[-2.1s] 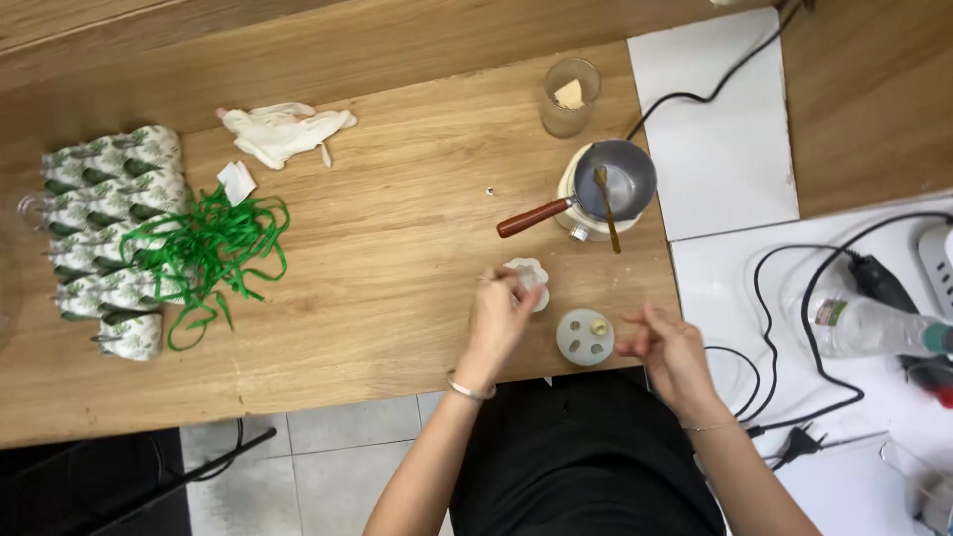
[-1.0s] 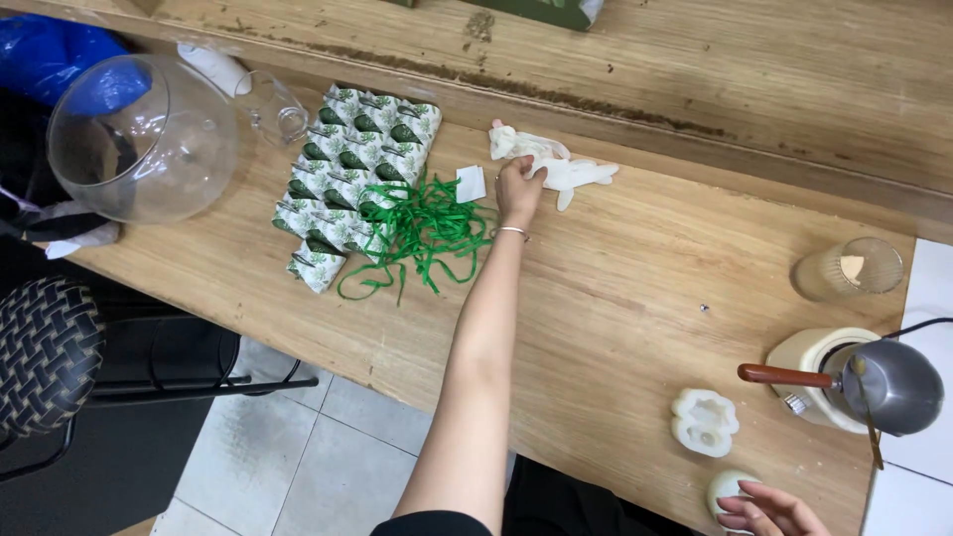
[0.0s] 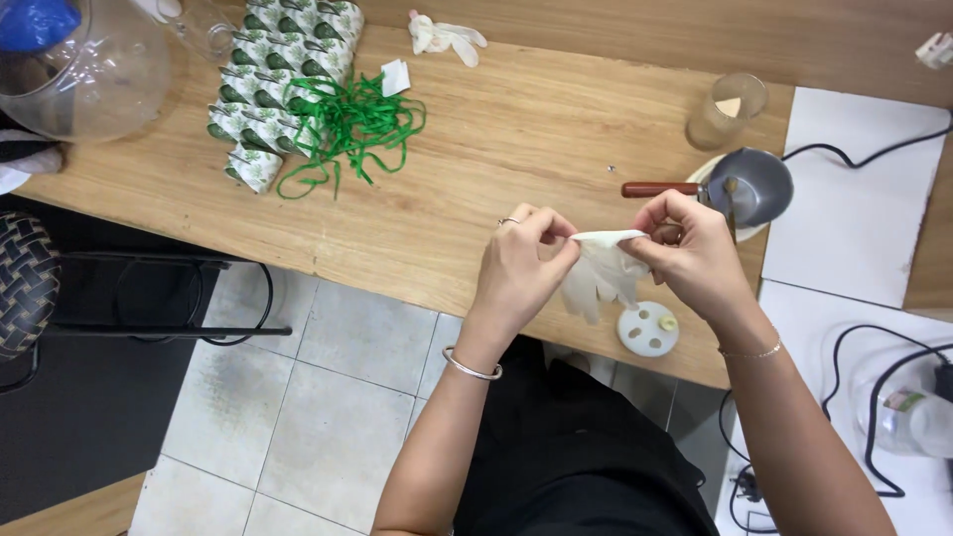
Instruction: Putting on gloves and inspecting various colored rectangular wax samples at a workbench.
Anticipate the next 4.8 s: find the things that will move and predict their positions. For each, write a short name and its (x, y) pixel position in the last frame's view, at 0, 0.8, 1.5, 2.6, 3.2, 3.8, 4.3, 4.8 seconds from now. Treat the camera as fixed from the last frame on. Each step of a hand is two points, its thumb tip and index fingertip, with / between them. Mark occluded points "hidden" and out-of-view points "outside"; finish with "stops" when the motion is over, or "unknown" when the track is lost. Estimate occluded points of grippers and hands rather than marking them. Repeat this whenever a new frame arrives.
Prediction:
white latex glove: (603, 268) (635, 225) (594, 200) (541, 184) (602, 153) (645, 182) (616, 199) (613, 208)
left hand: (582, 246)/(575, 238) (645, 249)/(630, 248) (598, 300)/(591, 300) (604, 309)/(599, 291) (606, 287)/(597, 253) (626, 302)/(609, 294) (618, 313)/(602, 308) (597, 280)/(580, 275)
right hand: (624, 239)/(638, 234) (661, 260)/(666, 253) (604, 259)/(599, 241) (558, 214)/(564, 219) (612, 191)/(598, 179) (669, 214)/(650, 185) (637, 222)/(611, 205) (577, 283)/(573, 285)

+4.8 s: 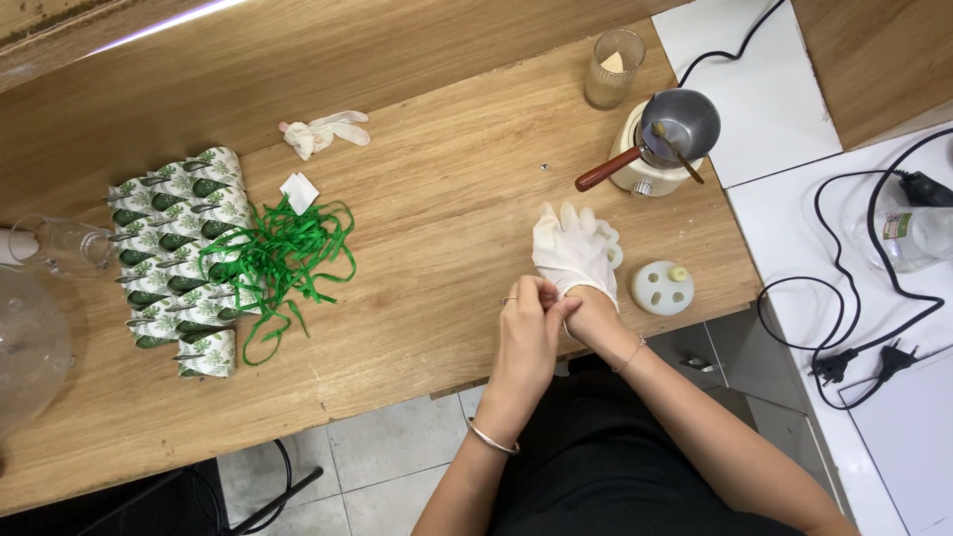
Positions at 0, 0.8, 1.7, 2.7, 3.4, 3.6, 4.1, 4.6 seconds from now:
white latex glove: (573, 253) (569, 257) (586, 249) (551, 211) (501, 251) (511, 242) (520, 248) (589, 268)
left hand: (573, 297)/(553, 296) (592, 312)/(585, 329) (625, 360)/(613, 365) (580, 347)/(555, 330) (548, 276)/(546, 285) (564, 298)/(548, 286) (581, 311)/(575, 318) (493, 224)/(495, 219)
right hand: (547, 289)/(543, 290) (529, 286)/(528, 246) (606, 185)/(574, 157) (565, 133)/(526, 96) (461, 281)/(430, 228) (466, 261)/(449, 206) (474, 244)/(466, 184) (554, 215)/(534, 206)

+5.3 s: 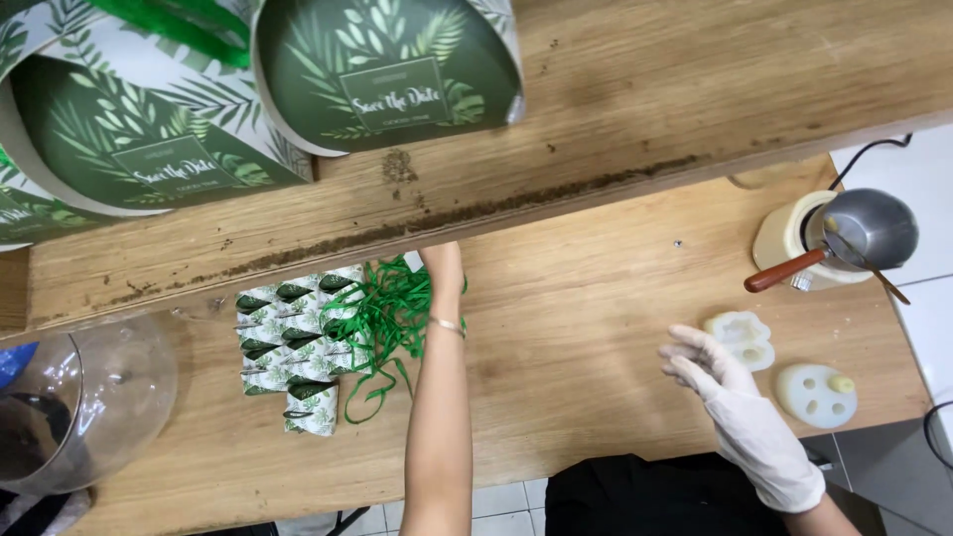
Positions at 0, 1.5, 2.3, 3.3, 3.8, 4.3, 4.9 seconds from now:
white latex glove: (749, 424) (871, 399) (866, 435) outside outside outside outside
white latex glove: hidden (698, 465) (751, 523) (916, 463) (938, 459) (935, 436) (769, 403)
left hand: (447, 216)/(440, 205) (657, 448)/(657, 429) (695, 493)/(693, 481) (793, 404)/(793, 403) (902, 465)/(871, 421) (882, 424)/(839, 411) (712, 393)/(717, 378)
right hand: (675, 364)/(665, 338) (842, 331)/(828, 330) (800, 369)/(781, 360) (903, 431)/(923, 432) (858, 408)/(898, 430) (865, 392)/(872, 391) (772, 482)/(790, 492)

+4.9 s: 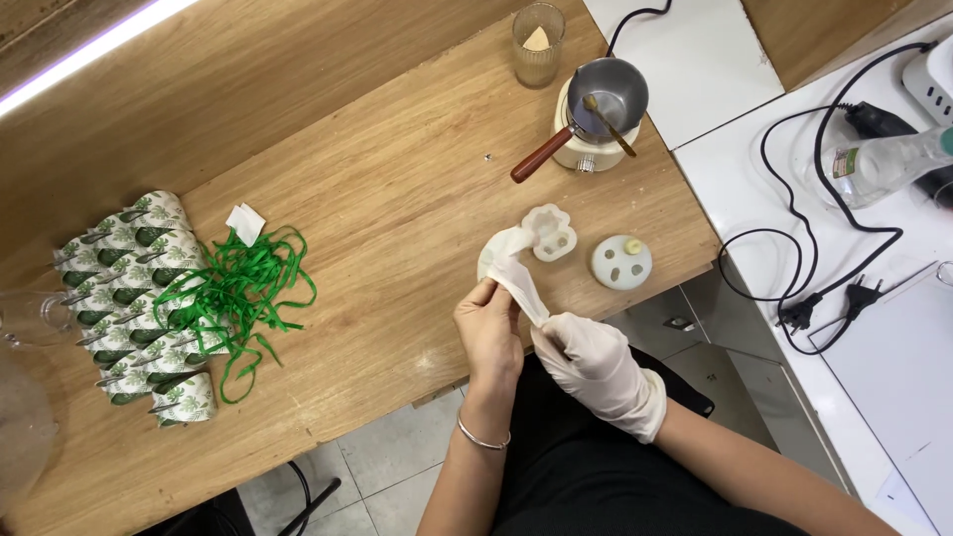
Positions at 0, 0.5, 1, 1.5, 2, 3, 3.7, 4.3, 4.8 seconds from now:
white latex glove: (603, 372) (584, 356) (596, 321) (579, 331) (651, 271) (613, 327) (609, 313) (613, 333) (604, 339)
white latex glove: (509, 265) (496, 268) (497, 258) (474, 237) (487, 261) (507, 289) (519, 299) (538, 244) (530, 257)
left hand: (508, 274)/(511, 261) (492, 272)/(508, 261) (480, 257)/(494, 237) (479, 265)/(475, 224) (446, 262)/(490, 229) (533, 319)/(531, 321) (539, 346)/(538, 342) (533, 244)/(555, 218) (529, 251)/(535, 230)
right hand: (537, 333)/(546, 336) (516, 331)/(524, 324) (529, 291)/(532, 286) (520, 297)/(530, 298) (600, 207)/(592, 214) (544, 298)/(545, 291) (546, 318)/(555, 310) (546, 301)/(547, 276) (544, 307)/(547, 303)

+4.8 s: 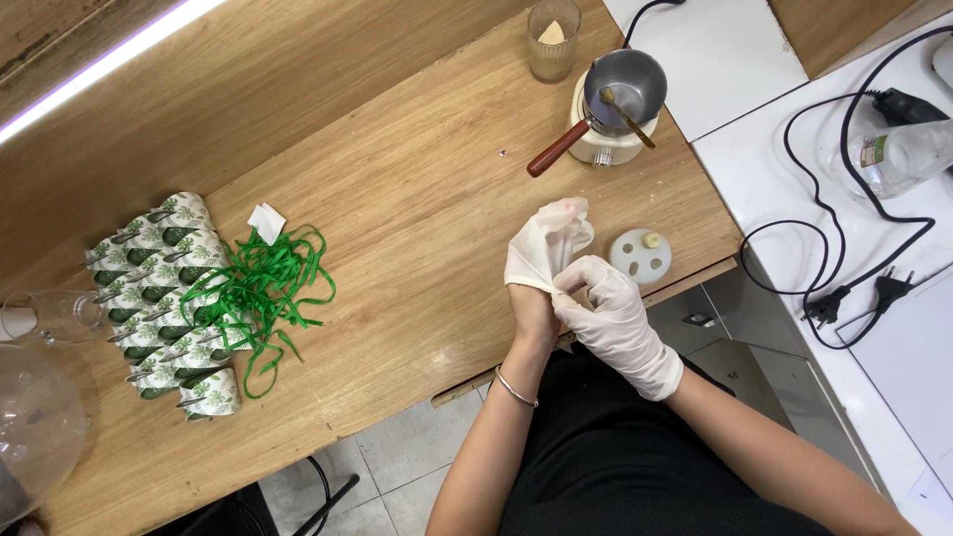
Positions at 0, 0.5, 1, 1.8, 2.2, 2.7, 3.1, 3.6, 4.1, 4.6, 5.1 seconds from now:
white latex glove: (618, 326) (624, 324) (635, 289) (631, 330) (664, 295) (664, 238) (681, 250) (594, 317) (614, 294) (637, 251) (588, 305)
white latex glove: (543, 244) (552, 239) (537, 253) (538, 247) (529, 238) (532, 276) (510, 247) (492, 233) (486, 250) (487, 252) (498, 231)
left hand: (542, 238)/(548, 217) (556, 230)/(576, 217) (514, 226)/(571, 205) (534, 224)/(566, 204) (503, 215)/(547, 185) (491, 245)/(549, 224) (464, 236)/(503, 201) (464, 211)/(480, 163) (448, 226)/(490, 190) (460, 223)/(489, 185) (468, 217)/(488, 212)
right hand: (557, 294)/(560, 289) (560, 296)/(567, 288) (558, 268)/(560, 249) (566, 300)/(566, 292) (606, 240)/(598, 234) (585, 200)/(584, 198) (625, 187)/(623, 178) (531, 304)/(531, 288) (554, 262)/(548, 253) (584, 201)/(581, 196) (523, 282)/(529, 275)

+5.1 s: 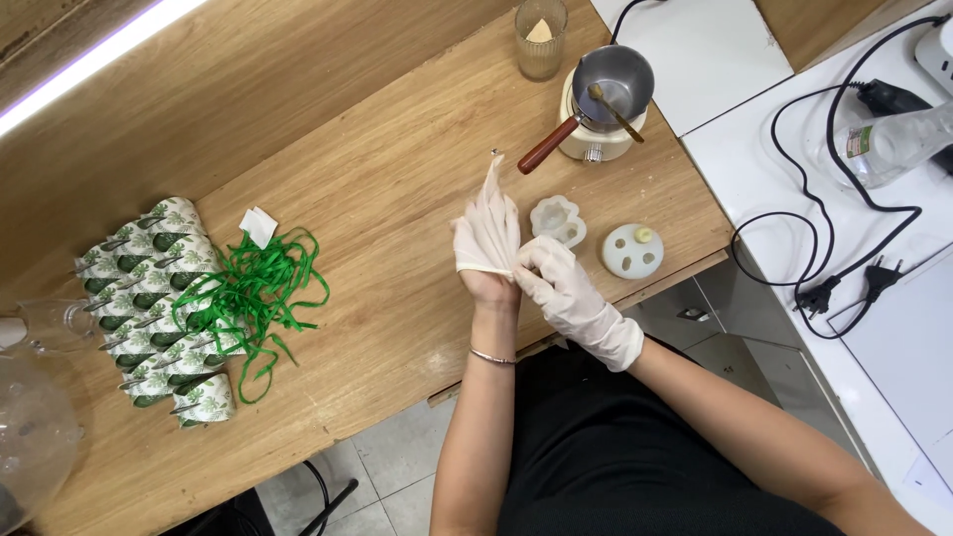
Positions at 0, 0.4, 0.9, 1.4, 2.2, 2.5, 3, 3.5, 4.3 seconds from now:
white latex glove: (578, 302) (584, 309) (588, 310) (616, 252) (635, 378) (621, 367) (632, 314) (606, 339) (553, 288)
white latex glove: (487, 231) (494, 233) (495, 247) (493, 292) (583, 482) (610, 474) (500, 246) (482, 245) (439, 215)
left hand: (457, 217)/(477, 211) (505, 221)/(496, 188) (551, 233)/(565, 213) (472, 242)/(539, 220) (582, 317)/(633, 322) (541, 229)/(607, 214) (453, 178)/(517, 126) (437, 212)/(449, 178) (315, 215)/(421, 98)
right hand: (513, 281)/(518, 274) (529, 305)/(523, 282) (530, 296)/(517, 274) (551, 197)/(536, 216) (566, 449)/(557, 428) (554, 394)/(548, 394) (575, 246)/(564, 247) (532, 316)/(546, 314) (487, 260)/(503, 249)

